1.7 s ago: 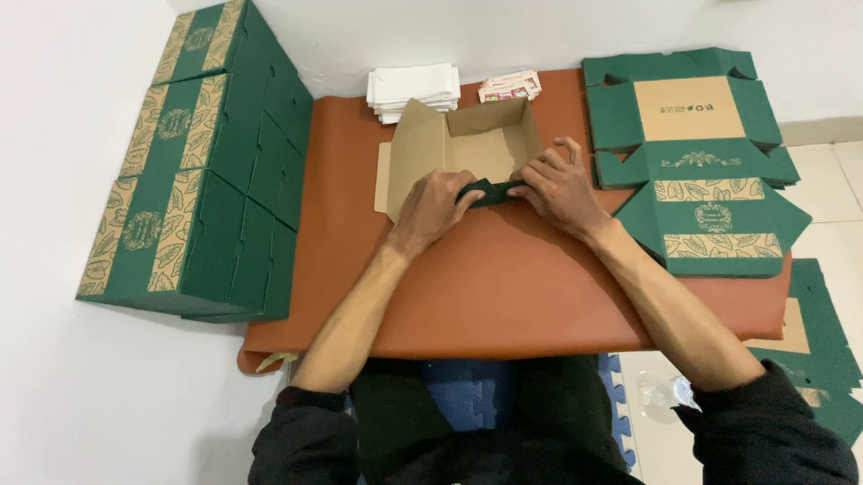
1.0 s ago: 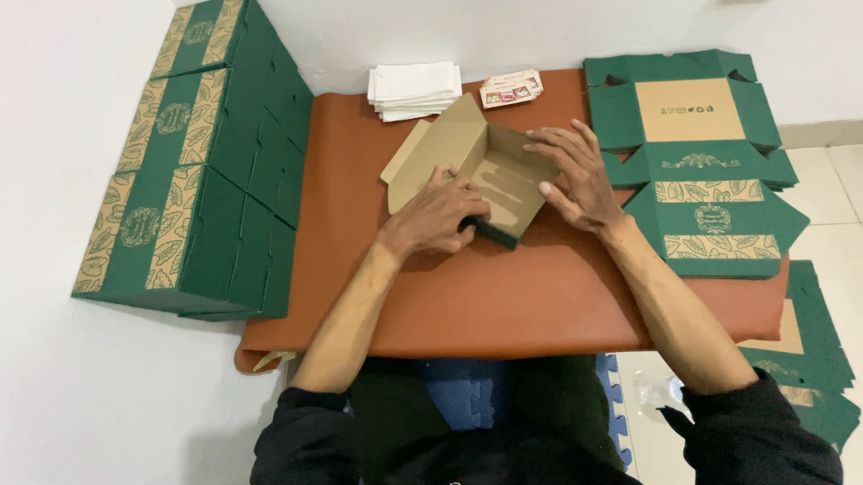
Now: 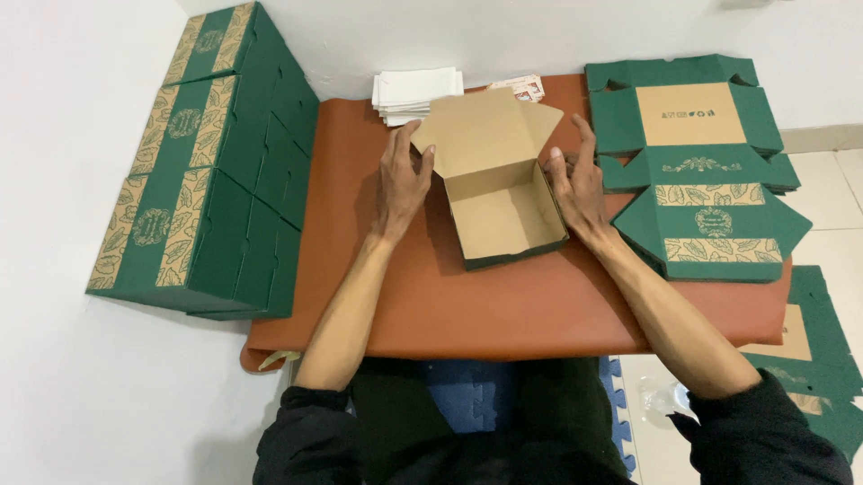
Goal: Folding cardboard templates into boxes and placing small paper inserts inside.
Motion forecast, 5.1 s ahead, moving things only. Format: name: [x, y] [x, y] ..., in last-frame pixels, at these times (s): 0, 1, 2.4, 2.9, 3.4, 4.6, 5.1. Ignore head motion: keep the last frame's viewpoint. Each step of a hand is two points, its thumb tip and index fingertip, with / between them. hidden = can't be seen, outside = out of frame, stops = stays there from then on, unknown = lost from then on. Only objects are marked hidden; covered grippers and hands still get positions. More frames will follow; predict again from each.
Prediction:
green and tan cardboard box: [499, 202] [516, 181] [514, 171] [511, 170] [502, 169] [506, 174] [517, 176]
left hand: [430, 148]/[418, 120] [453, 168]/[467, 140] [475, 183]/[467, 150] [469, 182]/[466, 147] [458, 180]/[462, 145] [472, 221]/[461, 153] [467, 196]/[448, 160]
right hand: [560, 151]/[574, 114] [565, 148]/[574, 116] [556, 155]/[563, 144] [550, 161]/[558, 150] [534, 196]/[526, 158] [562, 154]/[618, 102] [552, 164]/[571, 109]

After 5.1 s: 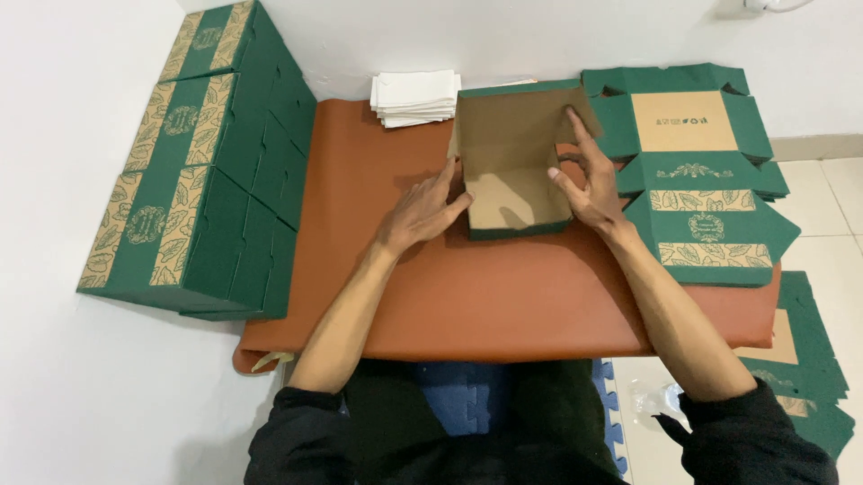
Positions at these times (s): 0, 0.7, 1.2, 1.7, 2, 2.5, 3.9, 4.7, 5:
green and tan cardboard box: [518, 178] [500, 208] [508, 208] [508, 207] [511, 204] [511, 209] [505, 180] [513, 184] [515, 183]
white folded paper: [414, 89] [414, 89] [433, 87] [465, 77] [529, 218] [533, 188] stops
small printed card: [515, 97] [515, 97] [515, 97] [515, 97] [515, 97] [522, 98] [496, 203] stops
left hand: [467, 196]/[449, 160] [403, 135]/[403, 118] [424, 101]/[426, 100] [444, 91]/[440, 89] [515, 225]/[513, 221] [497, 126]/[494, 106] [444, 139]/[446, 111] [462, 170]/[469, 141] [465, 173]/[474, 143]
right hand: [552, 166]/[572, 113] [538, 182]/[533, 155] [545, 176]/[537, 155] [544, 178]/[538, 158] [551, 171]/[538, 154] [554, 176]/[538, 160] [574, 149]/[611, 128] [566, 166]/[567, 135] [566, 164]/[570, 132]

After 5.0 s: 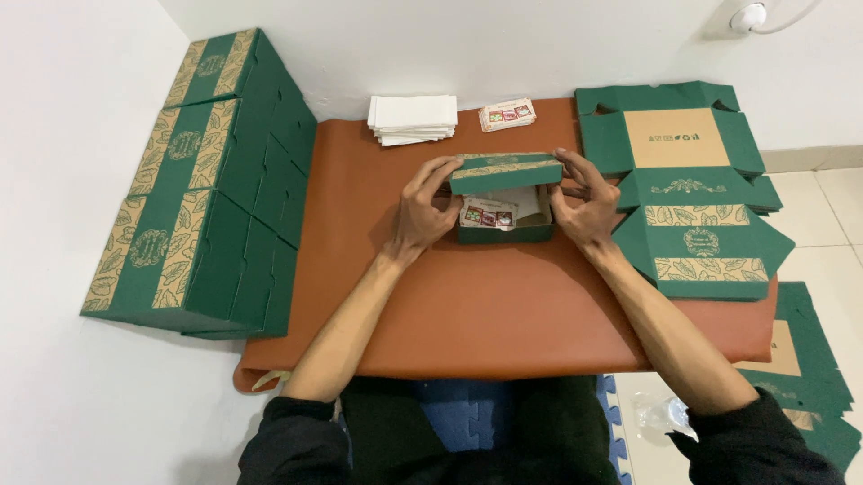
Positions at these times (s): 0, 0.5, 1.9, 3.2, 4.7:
left hand: [458, 188]/[465, 159] [465, 194]/[467, 162] [470, 235]/[481, 176] [483, 224]/[497, 201] [484, 230]/[493, 194]
right hand: [556, 178]/[558, 147] [547, 181]/[550, 163] [519, 210]/[516, 193] [508, 213]/[506, 200] [511, 208]/[514, 191]

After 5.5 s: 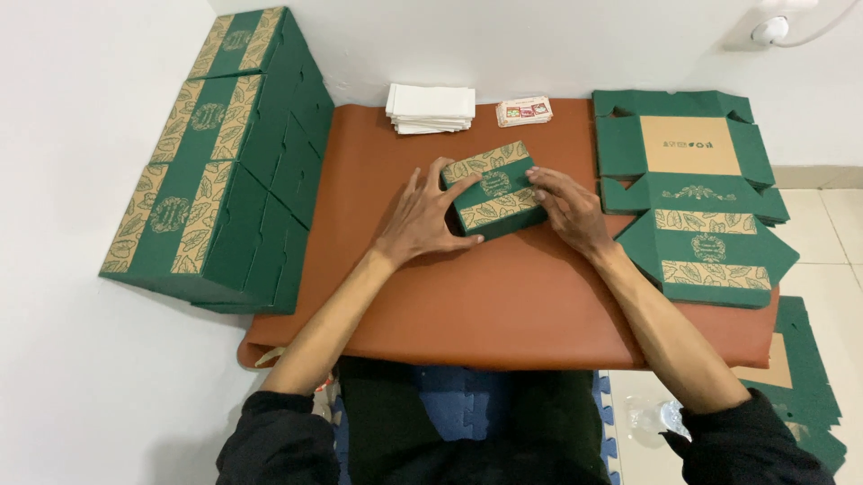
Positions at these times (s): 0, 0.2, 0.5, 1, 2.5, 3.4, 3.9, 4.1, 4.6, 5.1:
green and tan cardboard box: [494, 190] [404, 194] [341, 184] [360, 175] [354, 117] stops
flat green and tan box template: [696, 183] [696, 183] [696, 183] [696, 183] [696, 183] [694, 189] [690, 189] [691, 186] [720, 119] [548, 196]
left hand: [479, 242]/[479, 176] [429, 233]/[384, 196] [384, 212]/[347, 180] [399, 203]/[367, 169] [478, 190]/[463, 142] [477, 192]/[467, 170] [471, 191]/[465, 170] [470, 193]/[464, 171] [464, 193]/[458, 166] [429, 154]/[438, 129]
right hand: [535, 189]/[528, 175] [534, 189]/[531, 171] [505, 226]/[512, 187] [506, 230]/[510, 187] [510, 219]/[510, 188] [598, 179]/[619, 159] [625, 161]/[627, 178] [649, 141]/[645, 152] [794, 66]/[779, 58] [658, 168]/[635, 168]

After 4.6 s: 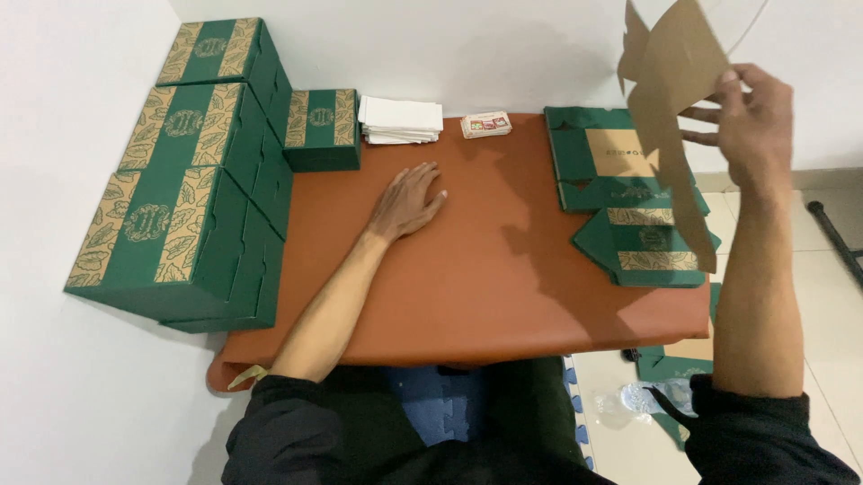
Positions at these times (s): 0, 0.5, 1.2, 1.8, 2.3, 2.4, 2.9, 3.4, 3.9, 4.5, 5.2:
flat green and tan box template: [670, 121] [526, 193] [486, 240] [490, 224] [490, 214] [489, 215] [486, 217] [485, 215] [481, 216] stops
left hand: [442, 196]/[435, 171] [411, 157]/[417, 135] [422, 172]/[399, 138] [458, 211]/[447, 172] [456, 203]/[451, 171] [455, 202]/[452, 170] [455, 204]/[452, 171] [455, 202]/[452, 170] [455, 203]/[449, 171] [454, 203]/[449, 172] [413, 277]/[454, 206]
right hand: [724, 78]/[712, 72] [618, 167]/[599, 168] [530, 178]/[544, 179] [525, 172]/[533, 175] [527, 186]/[538, 198] [525, 186]/[539, 199] [535, 178]/[538, 196] [506, 222]/[491, 206] [555, 228]/[555, 219] [520, 275]/[515, 266] [515, 297]/[510, 276]

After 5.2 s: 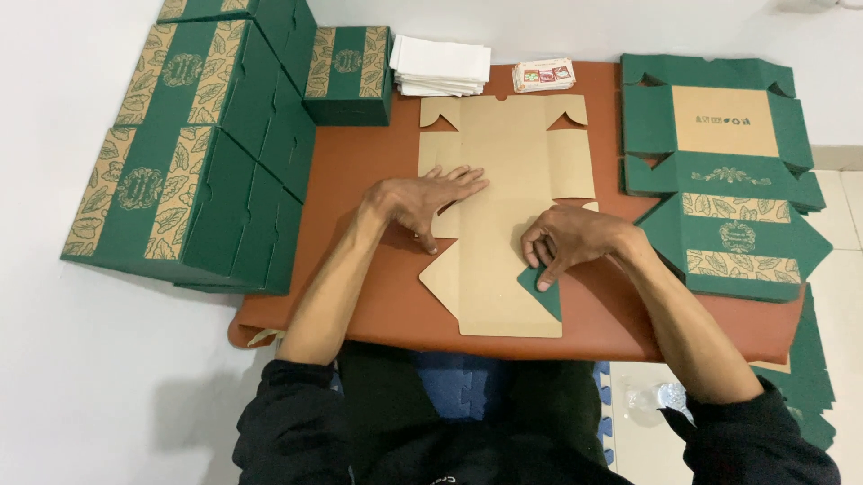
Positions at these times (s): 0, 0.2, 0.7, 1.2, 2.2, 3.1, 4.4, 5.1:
left hand: [431, 259]/[484, 180] [437, 267]/[485, 183] [485, 279]/[532, 190] [474, 292]/[528, 204] [447, 275]/[475, 259] [484, 313]/[500, 249] [520, 234]/[504, 226] [517, 231]/[514, 221]
right hand: [542, 292]/[540, 267] [542, 293]/[540, 268] [547, 294]/[542, 268] [542, 287]/[539, 266] [529, 319]/[540, 293] [522, 314]/[543, 286] [576, 158]/[576, 183] [552, 221]/[550, 211]

